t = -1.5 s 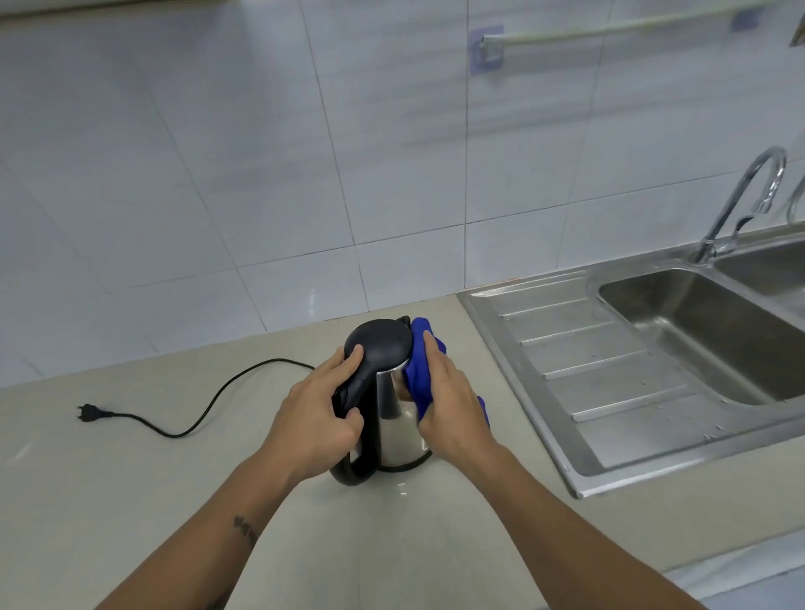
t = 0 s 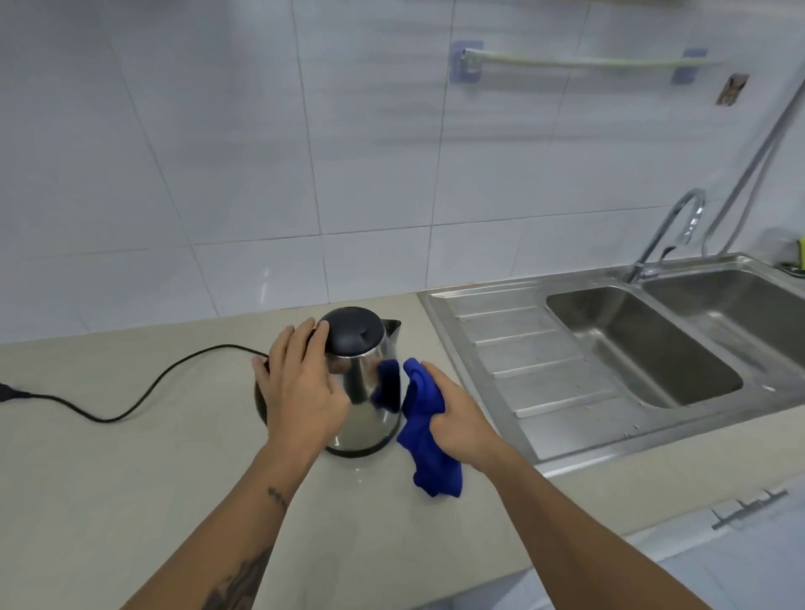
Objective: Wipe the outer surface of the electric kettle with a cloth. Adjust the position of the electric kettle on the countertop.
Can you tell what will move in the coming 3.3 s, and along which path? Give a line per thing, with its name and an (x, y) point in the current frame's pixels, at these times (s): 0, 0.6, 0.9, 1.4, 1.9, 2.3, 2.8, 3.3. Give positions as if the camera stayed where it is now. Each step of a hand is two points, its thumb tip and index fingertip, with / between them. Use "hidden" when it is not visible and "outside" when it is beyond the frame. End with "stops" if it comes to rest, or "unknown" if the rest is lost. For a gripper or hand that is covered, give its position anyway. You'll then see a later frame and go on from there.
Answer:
stainless steel electric kettle: (356, 384) (370, 380) (371, 381) (361, 383) (355, 381) (360, 338) (349, 291) (352, 298)
blue cloth: (428, 430) (515, 411) (518, 408) (517, 402) (517, 402) (517, 402) hidden hidden
left hand: (323, 379)/(325, 330) (375, 371)/(371, 335) (370, 373)/(372, 334) (302, 430)/(300, 387) (319, 410)/(264, 375) (307, 362)/(288, 315) (296, 302)/(290, 268) (302, 307)/(294, 277)
right hand: (443, 417)/(418, 363) (508, 418)/(512, 391) (499, 423)/(505, 394) (405, 378)/(406, 341) (370, 399)/(371, 353) (369, 353)/(379, 318) (352, 295)/(365, 274) (353, 298)/(366, 282)

